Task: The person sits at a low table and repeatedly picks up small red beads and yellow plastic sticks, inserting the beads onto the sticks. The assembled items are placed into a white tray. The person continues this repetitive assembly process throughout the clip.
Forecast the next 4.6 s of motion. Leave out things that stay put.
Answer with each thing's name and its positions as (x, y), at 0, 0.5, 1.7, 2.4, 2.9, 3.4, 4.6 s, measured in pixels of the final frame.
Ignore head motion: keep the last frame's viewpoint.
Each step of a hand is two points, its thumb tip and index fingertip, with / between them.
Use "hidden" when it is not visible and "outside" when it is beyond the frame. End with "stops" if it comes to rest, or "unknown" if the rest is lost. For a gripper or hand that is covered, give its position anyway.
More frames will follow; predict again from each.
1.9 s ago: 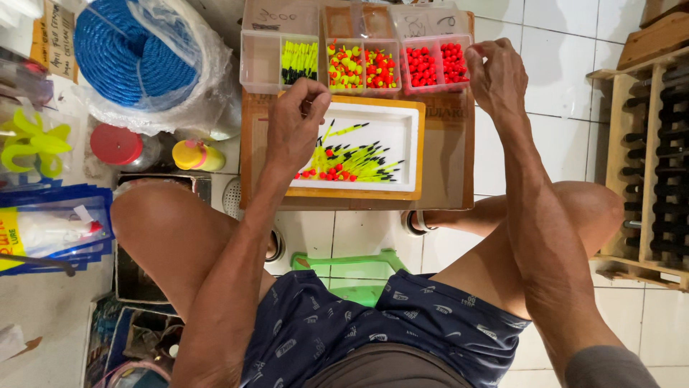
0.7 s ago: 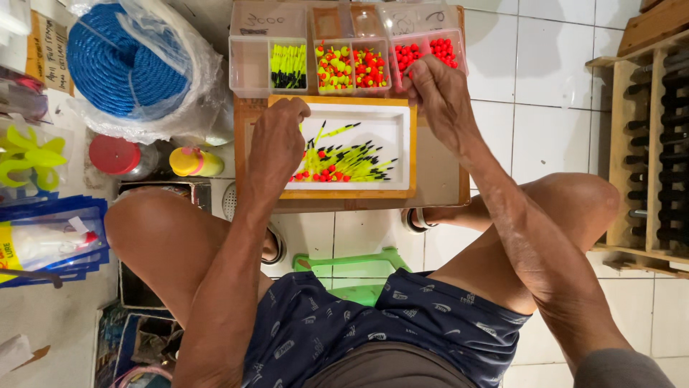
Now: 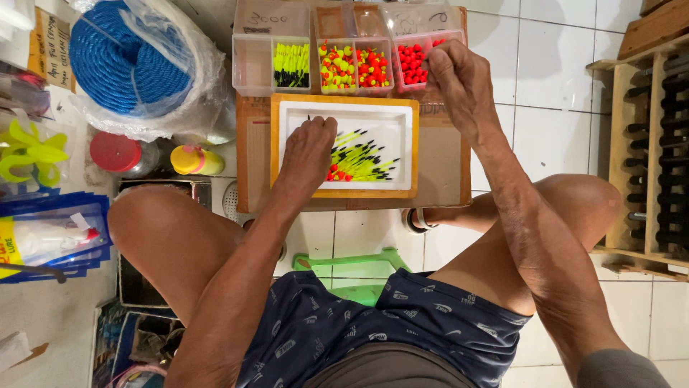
yellow stick with black tip: hidden (323, 117) (319, 109) (317, 108) (315, 107) (307, 104) (330, 116)
left hand: (302, 149)/(324, 145) (328, 122)/(334, 118) (315, 119)/(331, 105) (320, 119)/(324, 111) (319, 118)/(321, 110) (311, 104)/(311, 108) (332, 117)/(335, 109)
right hand: (434, 51)/(430, 76) (427, 61)/(434, 62) (461, 30)/(461, 70) (449, 55)/(452, 63) (460, 61)/(451, 48) (358, 131)/(355, 131) (370, 105)/(366, 97)

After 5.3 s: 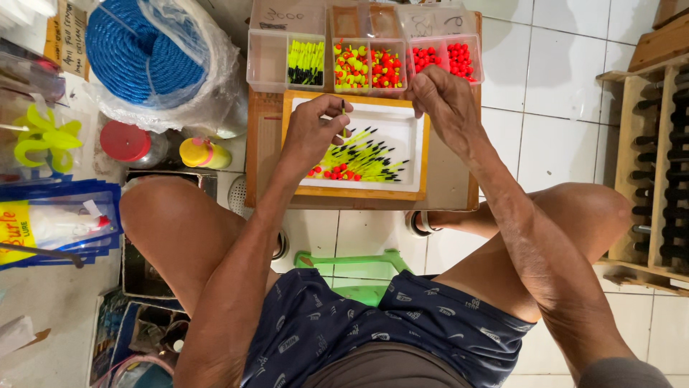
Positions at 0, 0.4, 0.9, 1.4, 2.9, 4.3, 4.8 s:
yellow stick with black tip: (343, 112) (340, 114) (336, 110) (329, 102) stops
small red bead: (415, 86) (417, 81) (421, 73) hidden hidden hidden hidden
left hand: (345, 119)/(351, 114) (350, 119)/(350, 118) (342, 103)/(343, 112) (328, 112)/(326, 111) (332, 108)/(331, 114) stops
right hand: (417, 76)/(411, 101) (418, 79)/(416, 92) (425, 72)/(418, 89) (441, 60)/(436, 94) (479, 56)/(478, 65) (355, 160)/(349, 160) (378, 117)/(371, 117)

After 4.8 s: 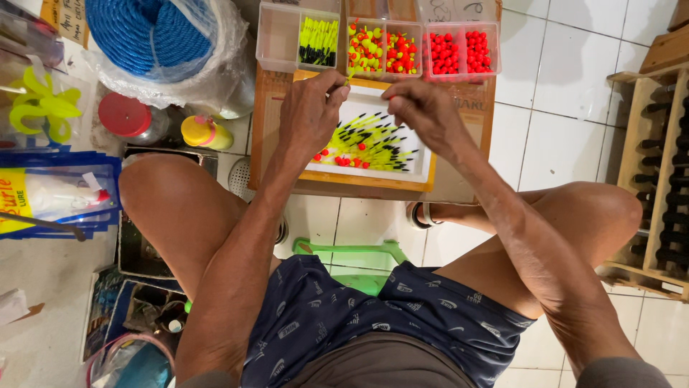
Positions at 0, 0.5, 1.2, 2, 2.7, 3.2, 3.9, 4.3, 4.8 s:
small red bead: (389, 100) (429, 76) (473, 41) (478, 34) hidden hidden hidden hidden hidden
left hand: (344, 89)/(340, 96) (346, 93)/(344, 97) (347, 94)/(344, 101) (348, 94)/(346, 101) (347, 93)/(344, 100) (350, 98)/(347, 104) (351, 99)/(356, 102) (350, 98)/(354, 101) (351, 98)/(347, 103)
right hand: (391, 103)/(383, 103) (433, 69)/(432, 77) (483, 35)/(481, 74) (483, 36)/(482, 51) (489, 45)/(477, 79) (416, 87)/(419, 110) (414, 84)/(416, 109) (392, 108)/(399, 123) (473, 44)/(473, 81)

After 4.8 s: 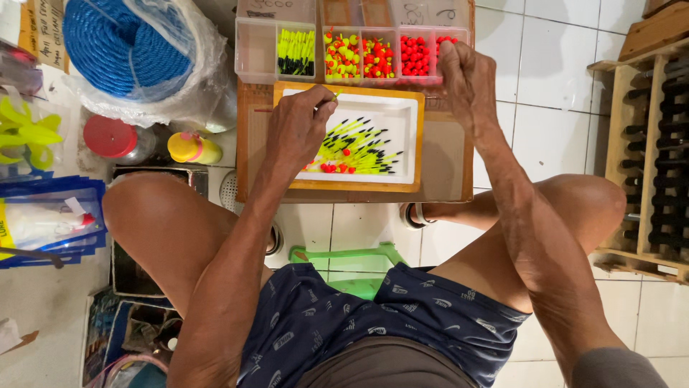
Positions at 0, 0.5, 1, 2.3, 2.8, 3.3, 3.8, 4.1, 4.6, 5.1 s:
yellow stick with black tip: (331, 98) (330, 99) (328, 99) (330, 96) (330, 95) (329, 96) (314, 81) (316, 81) (333, 88) (336, 97)
small red bead: hidden hidden hidden (371, 106) (380, 99) (383, 97) (394, 88) hidden hidden hidden
left hand: (330, 106)/(327, 110) (331, 104)/(330, 108) (332, 103)/(331, 107) (330, 103)/(328, 107) (330, 101)/(327, 108) (331, 102)/(329, 107) (314, 86)/(314, 97) (315, 87)/(315, 97) (333, 99)/(340, 99) (336, 102)/(346, 97)
right hand: (446, 45)/(450, 81) (437, 41)/(454, 67) (364, 146)/(350, 133) (375, 106)/(361, 109) (381, 103)/(374, 102) (378, 102)/(376, 97) (388, 88)/(393, 94) (390, 90)/(396, 113) (389, 86)/(391, 112) (396, 84)/(399, 116)

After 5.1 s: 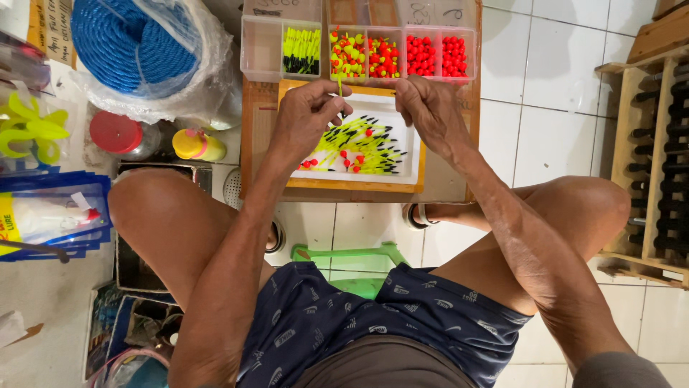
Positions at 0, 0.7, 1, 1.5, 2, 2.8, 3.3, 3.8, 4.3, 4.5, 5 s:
yellow stick with black tip: (341, 96) (343, 100) (343, 100) (343, 100) (342, 100) (344, 101) (345, 100) (345, 99) (345, 100) (343, 99) (355, 105)
small red bead: hidden hidden hidden hidden hidden hidden hidden (393, 96) (464, 43) hidden hidden
left hand: (341, 101)/(351, 96) (341, 107)/(348, 108) (341, 108)/(349, 107) (341, 106)/(347, 108) (340, 107)/(349, 107) (342, 106)/(350, 108) (343, 109)/(349, 109) (340, 108)/(348, 109) (343, 109)/(348, 113) (339, 104)/(351, 104) (355, 115)/(357, 99)
right hand: (401, 84)/(404, 116) (386, 98)/(389, 107) (394, 85)/(397, 116) (393, 81)/(393, 115) (395, 85)/(398, 120) (387, 97)/(386, 104) (388, 93)/(391, 109) (384, 99)/(391, 106) (464, 49)/(462, 40) (474, 59)/(465, 46) (373, 110)/(366, 106)

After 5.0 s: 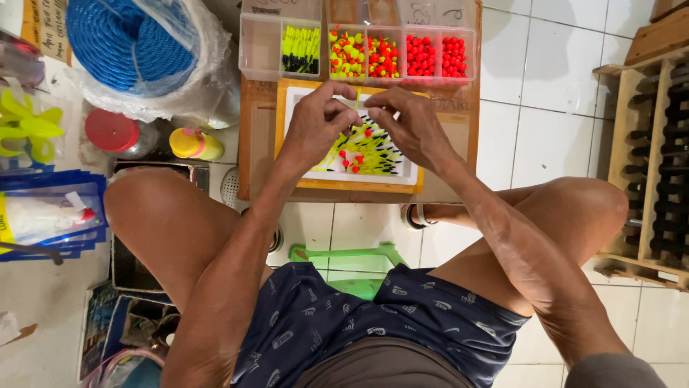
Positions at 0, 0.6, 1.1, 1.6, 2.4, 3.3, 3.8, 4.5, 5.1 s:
yellow stick with black tip: (354, 105) (315, 67) (319, 89) (311, 80) (300, 60) (350, 86) (378, 101) (389, 87) (392, 91)
yellow stick with black tip: hidden hidden hidden hidden hidden hidden (376, 95) (362, 89) (359, 95)
left hand: (354, 115)/(357, 98) (316, 80)/(317, 65) (330, 91)/(312, 96) (323, 89)/(301, 95) (309, 68)/(292, 79) (307, 40)/(302, 34) (386, 119)/(380, 111) (367, 98)/(373, 97) (367, 102)/(361, 110)
right hand: (372, 109)/(366, 105) (388, 127)/(382, 126) (384, 126)/(384, 127) (385, 124)/(384, 127) (394, 134)/(396, 135) (400, 124)/(407, 136) (375, 118)/(377, 113) (385, 103)/(385, 104) (386, 104)/(391, 109)

